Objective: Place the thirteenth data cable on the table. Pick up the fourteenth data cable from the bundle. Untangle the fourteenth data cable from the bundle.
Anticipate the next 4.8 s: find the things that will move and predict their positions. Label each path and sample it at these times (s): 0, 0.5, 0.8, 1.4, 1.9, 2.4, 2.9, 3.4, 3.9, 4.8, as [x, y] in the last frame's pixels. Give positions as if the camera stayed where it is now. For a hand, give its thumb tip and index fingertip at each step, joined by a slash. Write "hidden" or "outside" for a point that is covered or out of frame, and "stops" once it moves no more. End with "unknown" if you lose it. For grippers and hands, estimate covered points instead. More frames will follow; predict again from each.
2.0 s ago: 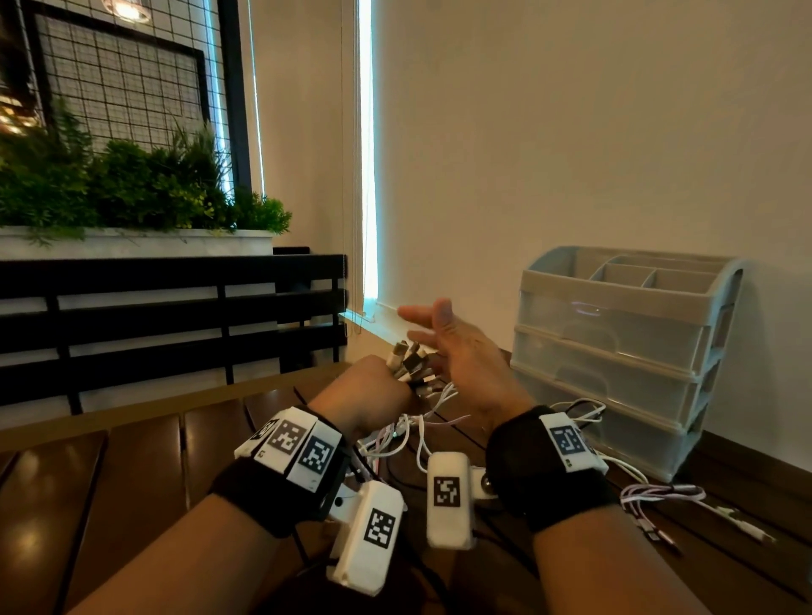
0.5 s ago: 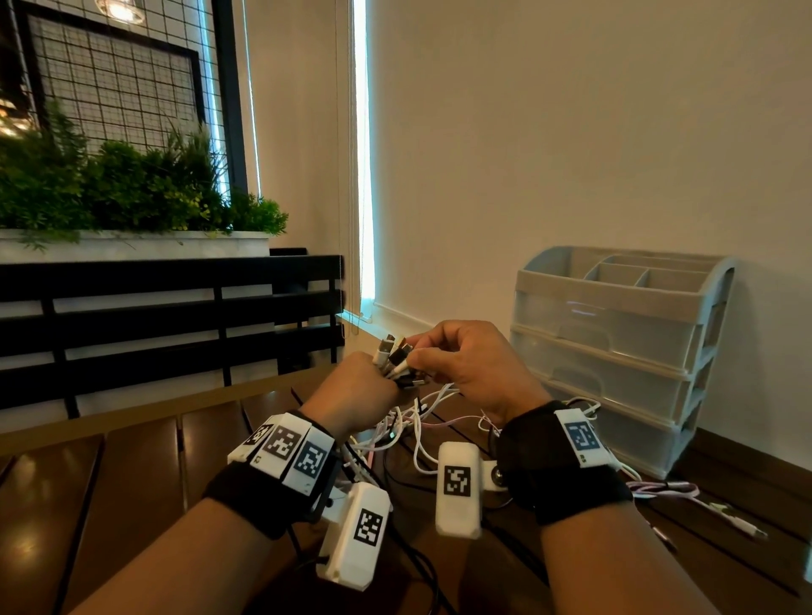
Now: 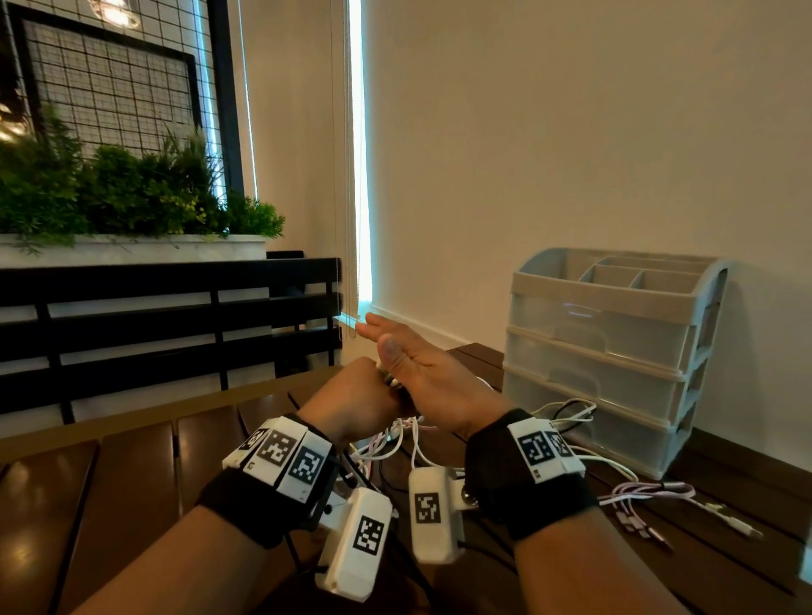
bundle of white, black and pink data cables: [391, 383] [398, 364] [404, 366] [398, 376] [369, 320] [360, 377] [360, 383] [359, 413] [362, 422] [374, 385]
left hand: [407, 392]/[407, 385] [426, 392]/[427, 386] [429, 392]/[434, 385] [416, 391]/[415, 378] [415, 323]/[401, 345] [368, 289]/[363, 323] [355, 288]/[346, 336] [374, 325]/[371, 332] [401, 348]/[392, 374] [405, 428]/[404, 413]
right hand: [381, 332]/[355, 320] [453, 291]/[401, 295] [433, 292]/[390, 288] [383, 333]/[359, 326] [351, 428]/[350, 353] [360, 396]/[366, 408] [361, 402]/[365, 416] [378, 428]/[383, 427] [383, 424]/[380, 418] [379, 422]/[359, 407]

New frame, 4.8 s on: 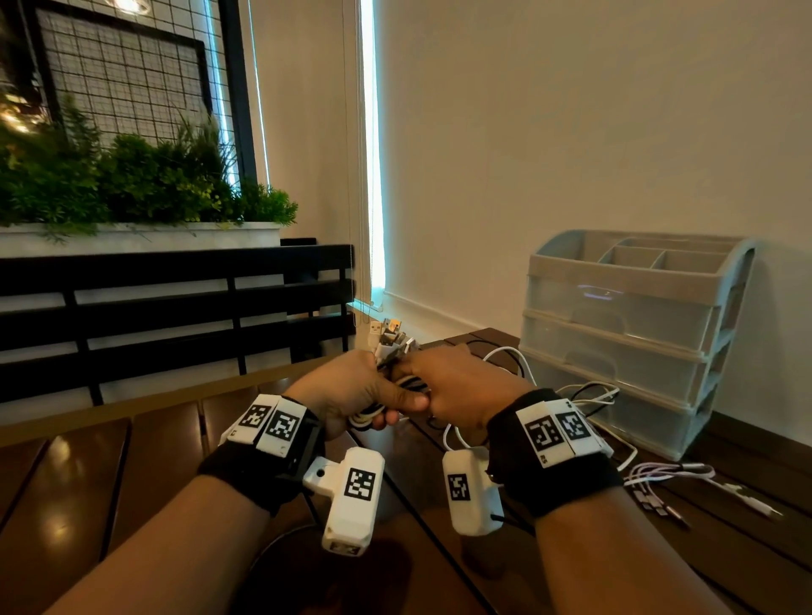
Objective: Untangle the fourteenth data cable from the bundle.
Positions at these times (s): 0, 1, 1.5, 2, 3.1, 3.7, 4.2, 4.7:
bundle of white, black and pink data cables: [393, 365] [393, 357] [399, 355] [399, 357] [386, 343] [382, 349] stops
left hand: [425, 406]/[423, 392] [408, 393]/[414, 394] [422, 370]/[391, 386] [420, 367]/[389, 387] [410, 347]/[407, 362] [410, 345]/[421, 351] [413, 344]/[425, 350] [406, 343]/[422, 342]
right hand: [399, 400]/[379, 387] [424, 368]/[411, 369] [438, 345]/[429, 345] [428, 348]/[423, 345] [414, 349]/[417, 352] [408, 353]/[408, 363] [409, 365]/[400, 367] [402, 363]/[396, 359]

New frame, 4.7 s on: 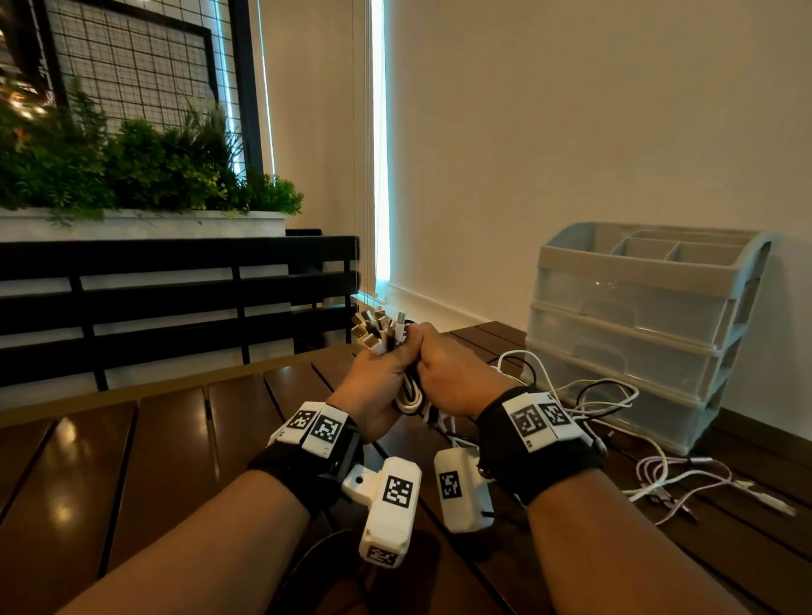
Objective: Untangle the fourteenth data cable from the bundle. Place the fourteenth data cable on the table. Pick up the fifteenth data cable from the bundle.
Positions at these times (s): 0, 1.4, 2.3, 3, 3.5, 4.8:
bundle of white, black and pink data cables: [391, 340] [396, 345] [380, 334] [371, 335] [359, 332] [359, 330]
left hand: [414, 330]/[430, 330] [423, 339]/[431, 334] [406, 319]/[411, 344] [397, 312]/[403, 347] [383, 312]/[392, 345] [386, 307]/[411, 336]
right hand: [410, 351]/[404, 347] [412, 363]/[417, 349] [404, 410]/[390, 348] [400, 407]/[394, 312] [397, 410]/[380, 329] [376, 358]/[384, 339]

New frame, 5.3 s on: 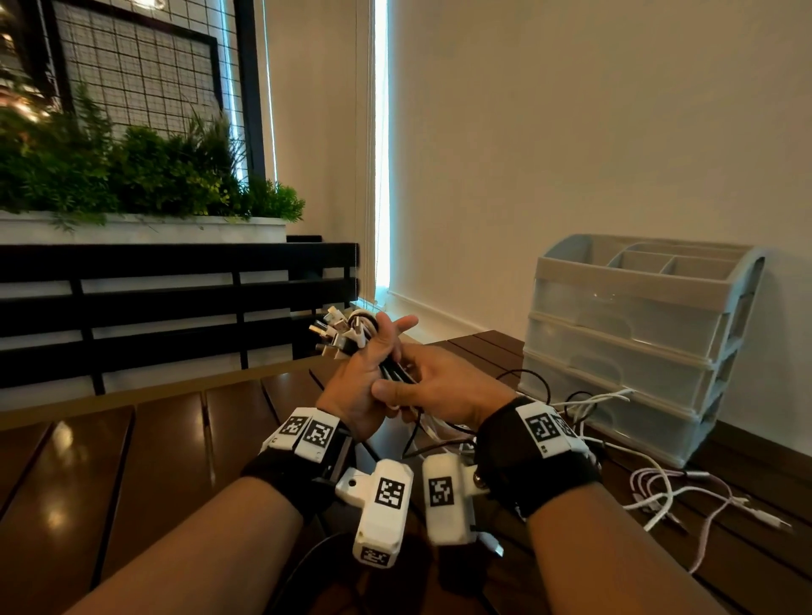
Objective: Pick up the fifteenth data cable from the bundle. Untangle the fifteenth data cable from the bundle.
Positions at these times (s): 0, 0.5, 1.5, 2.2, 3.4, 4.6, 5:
bundle of white, black and pink data cables: [363, 337] [367, 331] [408, 332] [382, 326] [339, 320] [365, 329] [383, 341]
left hand: [381, 315]/[421, 326] [409, 310]/[425, 336] [456, 340]/[455, 340] [460, 316]/[440, 340] [360, 291]/[373, 329] [396, 312]/[400, 346] [410, 329]/[405, 357]
right hand: [364, 387]/[372, 370] [385, 390]/[385, 384] [410, 346]/[416, 362] [403, 345]/[404, 345] [376, 417]/[392, 335] [425, 365]/[418, 364] [420, 369]/[410, 365]

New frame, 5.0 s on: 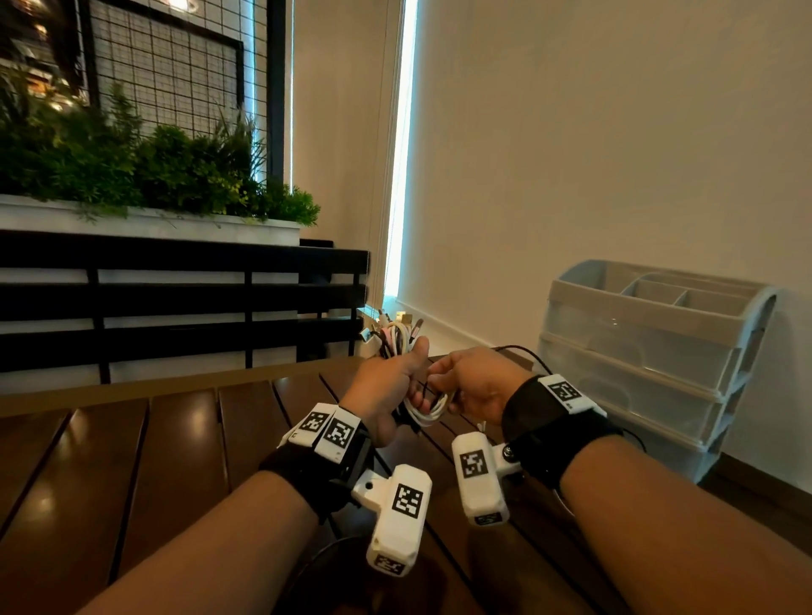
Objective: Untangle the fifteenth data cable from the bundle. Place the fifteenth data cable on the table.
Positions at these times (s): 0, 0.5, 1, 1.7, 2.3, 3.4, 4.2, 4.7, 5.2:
bundle of white, black and pink data cables: [401, 353] [404, 378] [405, 379] [411, 387] [412, 387] [416, 383] [418, 392] [426, 392] [417, 375]
left hand: [429, 343]/[422, 370] [428, 355]/[433, 378] [432, 364]/[426, 384] [439, 427]/[437, 415] [430, 415]/[430, 418] [431, 421]/[431, 413] [456, 415]/[445, 416] [464, 406]/[459, 406] [446, 380]/[436, 401]
right hand: [435, 382]/[426, 378] [418, 395]/[411, 381] [408, 400]/[403, 379] [424, 395]/[418, 388] [453, 354]/[458, 336] [442, 408]/[433, 399] [444, 385]/[442, 381] [438, 378]/[451, 364] [460, 404]/[462, 389]

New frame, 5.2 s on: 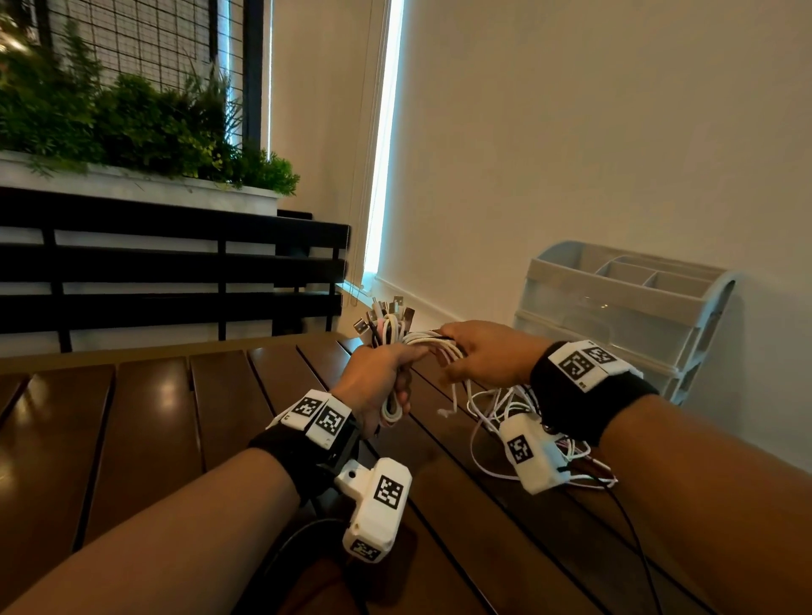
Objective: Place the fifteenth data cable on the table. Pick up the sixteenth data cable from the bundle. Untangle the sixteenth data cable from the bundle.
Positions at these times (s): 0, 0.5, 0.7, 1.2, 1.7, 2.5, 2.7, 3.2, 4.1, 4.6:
left hand: [424, 350]/[414, 370] [417, 342]/[408, 363] [416, 340]/[413, 361] [416, 342]/[410, 363] [410, 335]/[405, 359] [415, 327]/[419, 360] [419, 334]/[424, 359] [420, 335]/[427, 347] [430, 350]/[427, 351] [417, 337]/[422, 352]
right hand: [437, 373]/[439, 359] [414, 340]/[420, 362] [418, 345]/[418, 343] [434, 327]/[439, 336] [433, 332]/[434, 339] [424, 339]/[421, 340] [421, 341]/[418, 342] [411, 340]/[411, 342] [433, 369]/[409, 365] [403, 409]/[402, 365]

